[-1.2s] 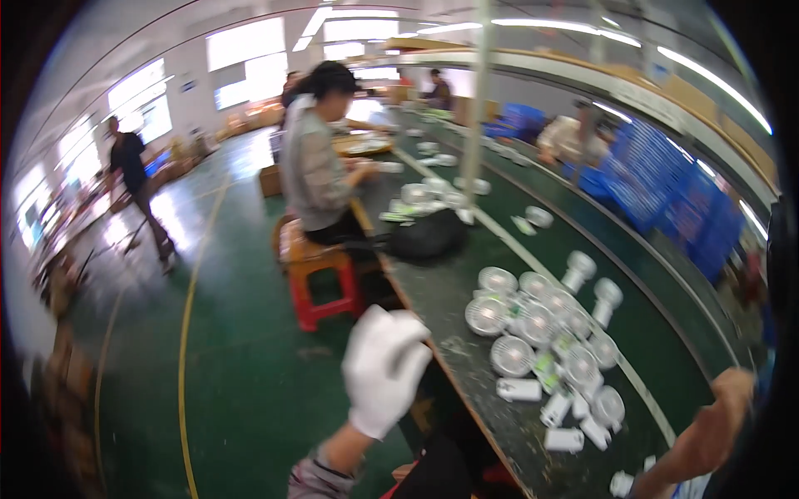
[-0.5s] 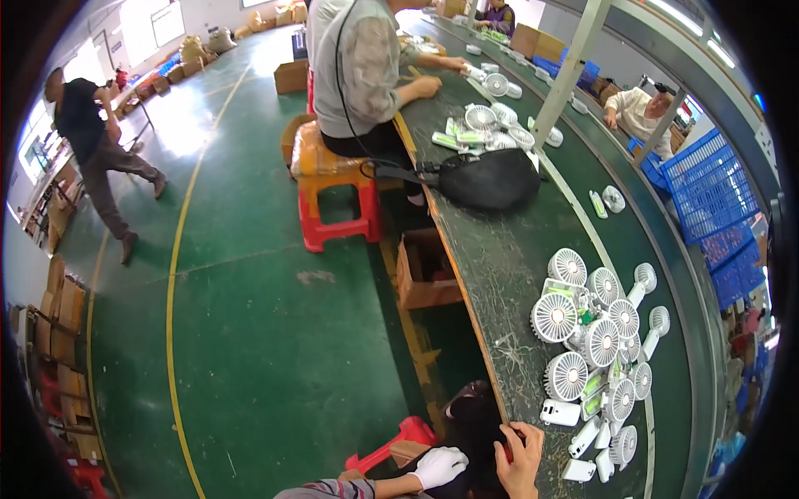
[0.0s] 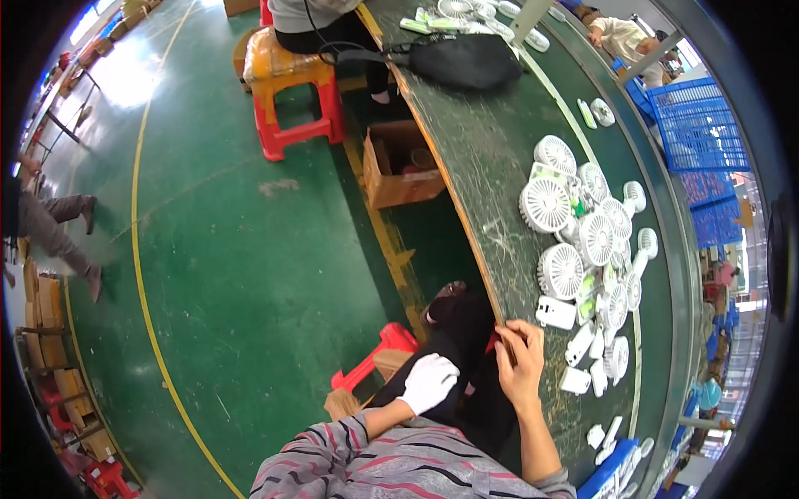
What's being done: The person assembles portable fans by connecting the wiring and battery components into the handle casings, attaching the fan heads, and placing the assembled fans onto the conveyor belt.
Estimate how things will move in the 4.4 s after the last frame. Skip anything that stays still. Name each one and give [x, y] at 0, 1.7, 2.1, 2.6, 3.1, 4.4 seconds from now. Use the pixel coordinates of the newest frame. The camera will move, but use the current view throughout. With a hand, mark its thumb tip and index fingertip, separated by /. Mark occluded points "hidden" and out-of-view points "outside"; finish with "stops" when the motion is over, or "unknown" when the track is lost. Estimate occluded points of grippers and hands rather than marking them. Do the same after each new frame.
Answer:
white handle casing with display window: hidden hidden hidden [608, 400] [606, 424] [606, 424]
left hand: [456, 378]/[455, 376] [586, 401]/[587, 392] [591, 418]/[592, 411] [580, 398]/[584, 395] [589, 457]/[606, 452] [608, 489]/[610, 488]
right hand: [503, 343]/[504, 329] [610, 444]/[614, 435] outside outside outside outside

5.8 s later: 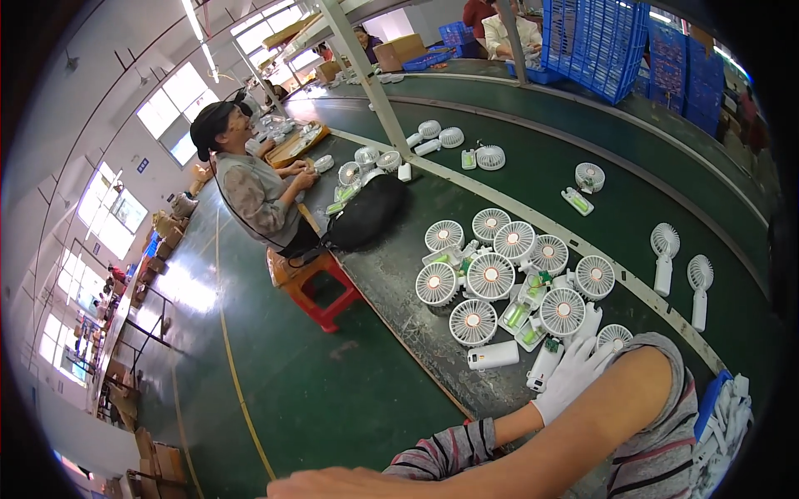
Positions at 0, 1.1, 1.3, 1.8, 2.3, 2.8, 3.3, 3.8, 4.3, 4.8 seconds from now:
white fan with wired open battery handle: [587, 181] [587, 181] [587, 181] [587, 181] [625, 202] [618, 203] [688, 202] [664, 331] [636, 367] [647, 362]
white handle casing with display window: [559, 399] [559, 399] [559, 399] [559, 399] [559, 399] [559, 399] [559, 399] [559, 399] [559, 399] [542, 362]
left hand: [600, 377]/[615, 349] [594, 377]/[607, 348] [591, 372]/[603, 344] [586, 375]/[596, 351] [627, 374]/[642, 347] [617, 355]/[624, 333] [621, 341]/[621, 318] [589, 429]/[611, 405] [569, 432]/[584, 418] [567, 401]/[584, 389]
right hand: outside [416, 493]/[403, 479] [435, 449]/[425, 432] [606, 324]/[605, 316] [632, 197]/[642, 209] [614, 211]/[636, 200] [696, 203]/[693, 192] [683, 338]/[674, 316] [642, 370]/[635, 357] [654, 365]/[649, 350]

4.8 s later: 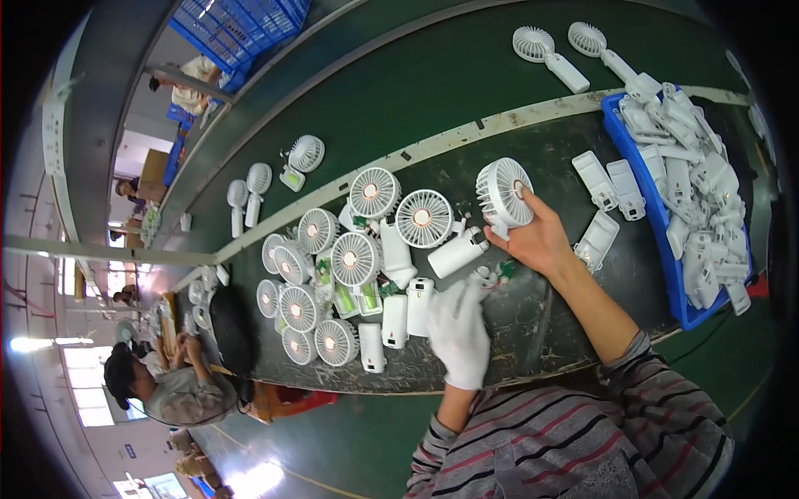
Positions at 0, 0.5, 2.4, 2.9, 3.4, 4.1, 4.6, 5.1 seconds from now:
white fan with wired open battery handle: [502, 206] [502, 203] [457, 261] hidden hidden [472, 294] [487, 276] [483, 285]
left hand: [479, 306]/[477, 286] [523, 294]/[498, 271] [460, 316]/[444, 303] [457, 318]/[449, 305] [462, 306]/[451, 290] [478, 319]/[465, 301] [523, 332]/[524, 313] [516, 334]/[516, 313]
right hand: [521, 188]/[501, 181] [527, 187]/[498, 179] [487, 209]/[454, 223] [476, 220]/[444, 236] [465, 325]/[408, 364] [520, 257]/[489, 228] [500, 247]/[498, 231] [492, 260]/[491, 247]

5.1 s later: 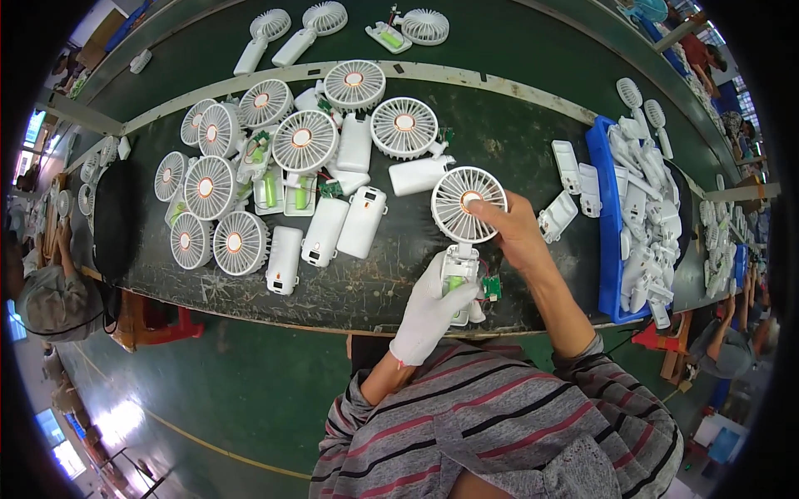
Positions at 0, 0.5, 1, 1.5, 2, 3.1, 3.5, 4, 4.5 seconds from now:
white fan with wired open battery handle: [467, 222] [452, 236] [456, 227] [459, 224] [471, 198] [468, 159] [466, 146] stops
left hand: [472, 287]/[472, 266] [460, 263]/[468, 267] [454, 247]/[471, 259] [464, 248]/[478, 254] [474, 228]/[479, 231] [474, 189]/[479, 200] stops
right hand: [471, 205]/[463, 195] [456, 223]/[459, 197] [489, 277]/[484, 262] [496, 257]/[484, 238] [494, 229]/[495, 216] [494, 207]/[495, 198] stops

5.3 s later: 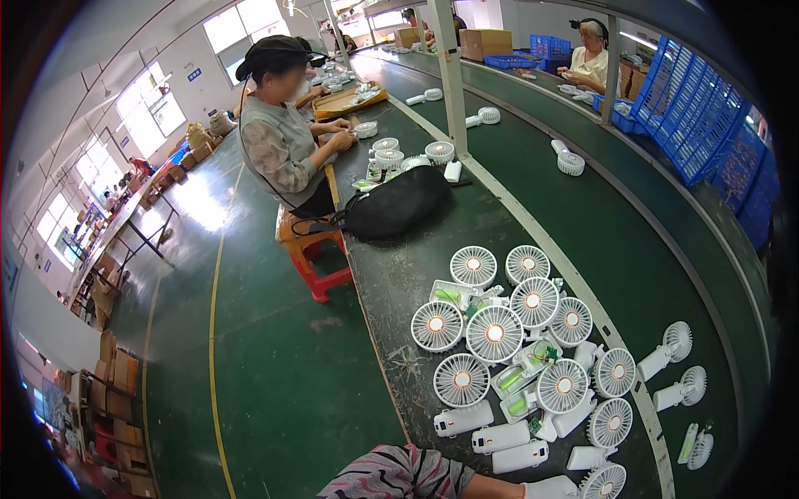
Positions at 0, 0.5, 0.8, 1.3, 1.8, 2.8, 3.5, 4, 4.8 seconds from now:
white fan with wired open battery handle: [602, 483] [598, 487] [577, 494] [563, 497] [559, 482] [555, 486] [553, 491] [567, 495] [567, 493]
left hand: outside [579, 498]/outside outside outside [538, 493]/outside [540, 492]/outside [534, 495]/outside outside outside

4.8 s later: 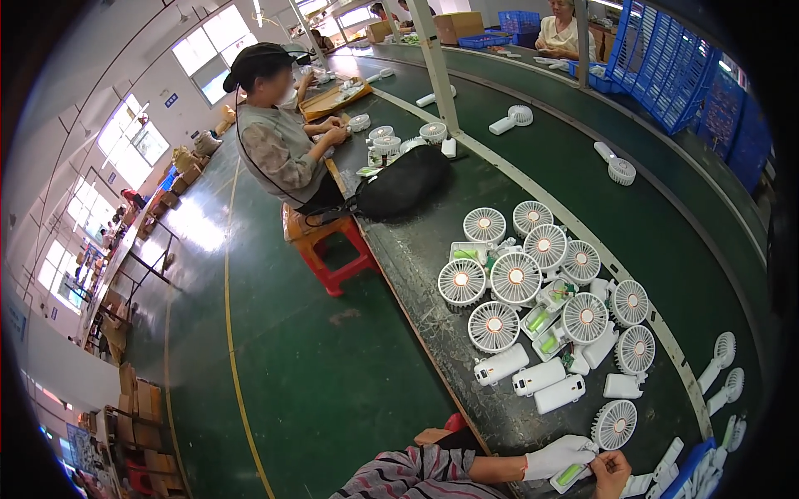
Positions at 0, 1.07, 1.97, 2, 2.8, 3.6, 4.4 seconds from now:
white fan with wired open battery handle: [608, 433] [605, 437] [594, 419] [594, 418] [592, 415] [586, 414] [594, 414]
white handle cover: [637, 485] [637, 485] [637, 485] [637, 485] [637, 485] [622, 455] [625, 462]
left hand: [593, 455]/[593, 459] [593, 459]/[593, 465] [589, 436]/[595, 436] [588, 436]/[595, 436] [588, 437]/[591, 439] [583, 430]/[590, 433] [595, 446]/[602, 438]
right hand: [596, 456]/[598, 455] [592, 468]/[596, 466] [586, 458]/[589, 458] [585, 459]/[588, 459] [585, 453]/[595, 449] [620, 477]/[623, 469] [610, 475]/[634, 457]

